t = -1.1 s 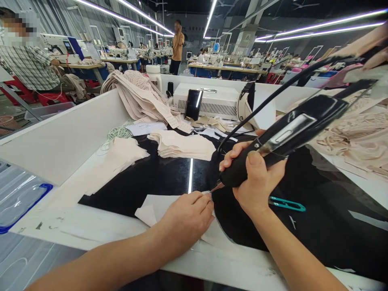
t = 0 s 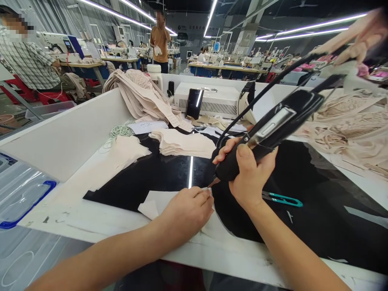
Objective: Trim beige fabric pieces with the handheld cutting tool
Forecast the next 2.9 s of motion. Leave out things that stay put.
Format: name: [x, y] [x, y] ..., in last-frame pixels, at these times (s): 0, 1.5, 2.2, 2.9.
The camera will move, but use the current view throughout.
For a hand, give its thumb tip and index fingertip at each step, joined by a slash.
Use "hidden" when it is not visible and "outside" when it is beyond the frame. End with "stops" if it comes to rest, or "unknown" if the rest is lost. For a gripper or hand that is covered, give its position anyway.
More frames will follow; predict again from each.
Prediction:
black handheld electric cutting tool: [268, 133] [333, 168] [319, 159] [334, 168]
beige fabric piece: [170, 203] [167, 189] stops
left hand: [212, 204]/[210, 200] [215, 210]/[213, 212] [215, 210]/[213, 212] [210, 210]/[207, 214]
right hand: [234, 142]/[249, 137] [280, 178]/[291, 157] [272, 167]/[280, 163] [278, 177]/[292, 159]

